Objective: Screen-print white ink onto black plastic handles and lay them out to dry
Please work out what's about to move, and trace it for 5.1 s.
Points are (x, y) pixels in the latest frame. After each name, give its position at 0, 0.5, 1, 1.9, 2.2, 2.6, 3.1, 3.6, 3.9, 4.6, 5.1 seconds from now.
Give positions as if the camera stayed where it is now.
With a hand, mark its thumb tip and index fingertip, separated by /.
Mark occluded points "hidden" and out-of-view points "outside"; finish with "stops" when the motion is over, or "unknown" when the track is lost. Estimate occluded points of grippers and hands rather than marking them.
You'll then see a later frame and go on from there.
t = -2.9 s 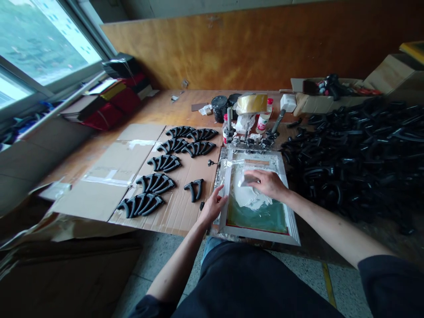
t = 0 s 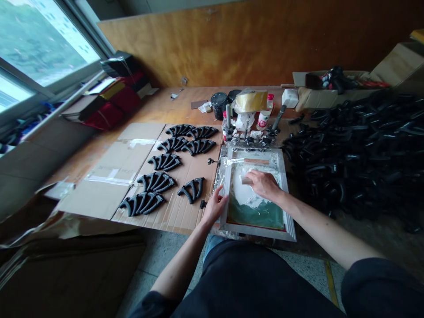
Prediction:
hinged silk-screen frame: (256, 190) (257, 190) (259, 189) (270, 146) (270, 146) (270, 146) (263, 179) (256, 190) (256, 190) (261, 183) (266, 142)
clear block squeegee: (248, 179) (248, 194) (251, 130) (251, 130) (251, 130) (251, 130) (251, 130) (246, 178) (255, 191) (256, 131) (256, 131)
black plastic handle: hidden hidden hidden hidden hidden (256, 185) hidden hidden hidden hidden (247, 187)
left hand: (227, 196)/(222, 186) (227, 196)/(224, 187) (220, 181)/(225, 179) (191, 195)/(195, 200) (186, 194)/(189, 204) (198, 170)/(200, 177) (216, 172)/(226, 173) (227, 195)/(224, 188) (226, 195)/(224, 189) (213, 173)/(225, 175) (242, 185)/(249, 190)
right hand: (251, 182)/(246, 181) (258, 194)/(245, 194) (266, 147)/(265, 136) (286, 173)/(283, 169) (291, 178)/(288, 175) (266, 184)/(258, 181) unknown

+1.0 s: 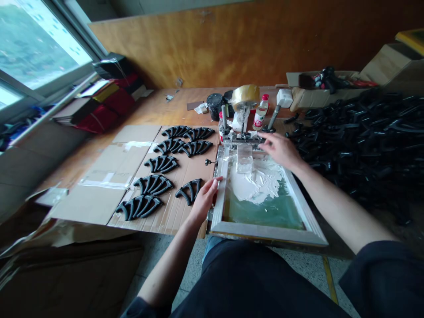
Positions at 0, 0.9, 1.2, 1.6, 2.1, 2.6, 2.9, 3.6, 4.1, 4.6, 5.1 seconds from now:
hinged silk-screen frame: (256, 188) (266, 145) (266, 145) (266, 145) (260, 178) (254, 189) (254, 189) (258, 182) (261, 141) stops
clear block squeegee: (244, 159) (244, 159) (244, 159) (244, 159) (244, 159) (243, 177) (252, 190) (251, 131) stops
black plastic handle: hidden hidden hidden (253, 184) hidden hidden hidden hidden (245, 186) (175, 213) (176, 206)
left hand: (218, 182)/(222, 179) (189, 197)/(193, 202) (184, 196)/(187, 205) (196, 171)/(197, 178) (213, 172)/(224, 173) (225, 195)/(222, 188) (224, 195)/(222, 189) (210, 174)/(223, 175) (240, 184)/(246, 190) (183, 205)/(186, 212) (194, 183)/(195, 188)
right hand: (262, 147)/(261, 136) (283, 171)/(280, 168) (287, 176)/(284, 174) (263, 183)/(256, 180) unknown

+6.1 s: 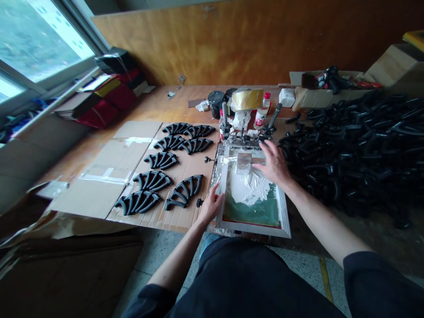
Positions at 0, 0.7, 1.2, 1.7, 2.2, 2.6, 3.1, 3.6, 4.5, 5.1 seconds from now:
hinged silk-screen frame: (252, 188) (252, 188) (257, 184) (253, 141) stops
clear block squeegee: (244, 163) (244, 192) (250, 130) stops
black plastic handle: (199, 184) (199, 184) (199, 184) (199, 184) (195, 180) (198, 176) (201, 158) (202, 159) stops
black plastic handle: (193, 185) (193, 185) (193, 185) (193, 185) (189, 184) (193, 179) (197, 159) stops
black plastic handle: (187, 188) (187, 188) (187, 188) (187, 188) (179, 187) (183, 180) (189, 158) (190, 160) (192, 162) (192, 162)
black plastic handle: (182, 194) (182, 194) (182, 194) (182, 194) (172, 192) (175, 183) (180, 159) (186, 164) stops
black plastic handle: (176, 202) (176, 202) (176, 202) (176, 202) (165, 200) (168, 190) (173, 164) (179, 167) stops
black plastic handle: hidden hidden hidden (245, 187) (247, 185) (247, 185) (247, 185) (246, 188) (193, 194) (191, 195)
black plastic handle: hidden hidden hidden hidden hidden hidden hidden hidden (315, 194) (278, 179)
left hand: (223, 194)/(220, 185) (223, 194)/(220, 186) (215, 178)/(221, 177) (213, 154)/(217, 151) (195, 196)/(187, 192) (195, 190)/(192, 184) (195, 171)/(194, 163) (228, 190)/(229, 190) (196, 198)/(192, 202) (194, 186)/(194, 193)
right hand: (257, 163)/(260, 149) (253, 192)/(241, 191) (262, 146)/(262, 134) (251, 192)/(249, 194) (199, 191)/(197, 190) (195, 187)/(196, 184) (194, 174)/(192, 168) (252, 188)/(254, 189) (309, 196)/(311, 191) (279, 183)/(271, 178)

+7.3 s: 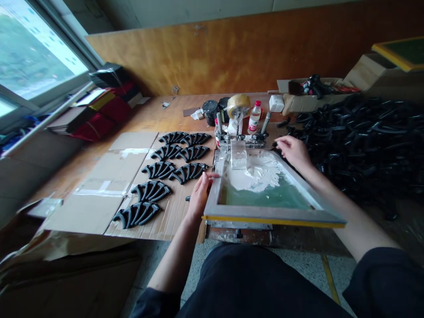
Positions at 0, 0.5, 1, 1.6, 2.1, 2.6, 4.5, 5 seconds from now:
hinged silk-screen frame: (253, 178) (250, 152) (250, 152) (254, 147) (251, 193) (249, 191) (256, 149) (256, 149)
clear block squeegee: (238, 155) (238, 155) (238, 155) (238, 155) (238, 155) (242, 193) (243, 135) (243, 135)
black plastic handle: hidden (235, 198) (184, 205) stops
black plastic handle: hidden hidden (301, 186) (244, 193) hidden hidden hidden hidden
black plastic handle: hidden hidden hidden hidden hidden hidden (301, 190) (244, 191)
left hand: (208, 174)/(218, 176) (237, 195)/(244, 202) (189, 206)/(186, 211) (204, 158)/(210, 161) (218, 195)/(219, 189) (222, 199)/(220, 192) unknown
right hand: (273, 146)/(271, 144) (241, 199)/(241, 200) (302, 188)/(296, 181) (252, 191)/(243, 187) unknown

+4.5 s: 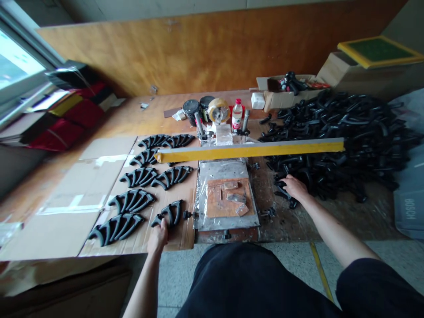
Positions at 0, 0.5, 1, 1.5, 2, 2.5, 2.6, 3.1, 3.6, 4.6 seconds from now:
hinged silk-screen frame: (233, 150) (233, 150) (237, 191) (236, 189) (237, 190) (236, 176) (235, 161) (233, 145) (233, 145) (237, 190)
clear block squeegee: (224, 135) (224, 135) (224, 135) (224, 193) (226, 203) (207, 153) stops
black plastic handle: (284, 184) (227, 191) hidden hidden hidden hidden (225, 194) (209, 203) (190, 211) (156, 225)
right hand: (287, 185)/(281, 182) (230, 193)/(224, 191) unknown

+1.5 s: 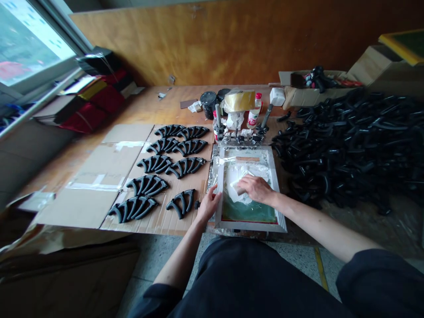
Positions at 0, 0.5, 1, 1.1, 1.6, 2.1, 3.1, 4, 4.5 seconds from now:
hinged silk-screen frame: (248, 185) (249, 187) (254, 172) (254, 157) (252, 141) (252, 141) (249, 186) (248, 187) (255, 167)
clear block squeegee: (240, 187) (246, 198) (239, 144) (239, 144) (239, 144) (239, 144) (239, 144) (247, 197) (241, 132)
black plastic handle: hidden hidden hidden (244, 188) (223, 196) (204, 201) (171, 210) stops
left hand: (220, 194)/(217, 187) (221, 193)/(218, 187) (202, 165)/(216, 166) (199, 152)/(215, 151) (222, 195)/(228, 199) unknown
right hand: (245, 186)/(241, 189) (248, 195)/(241, 196) (276, 142)/(274, 141) (274, 155)/(273, 158) (242, 195)/(242, 196) (283, 185)/(279, 177) (264, 162)/(266, 149) (249, 194)/(240, 194) (274, 150)/(272, 152)

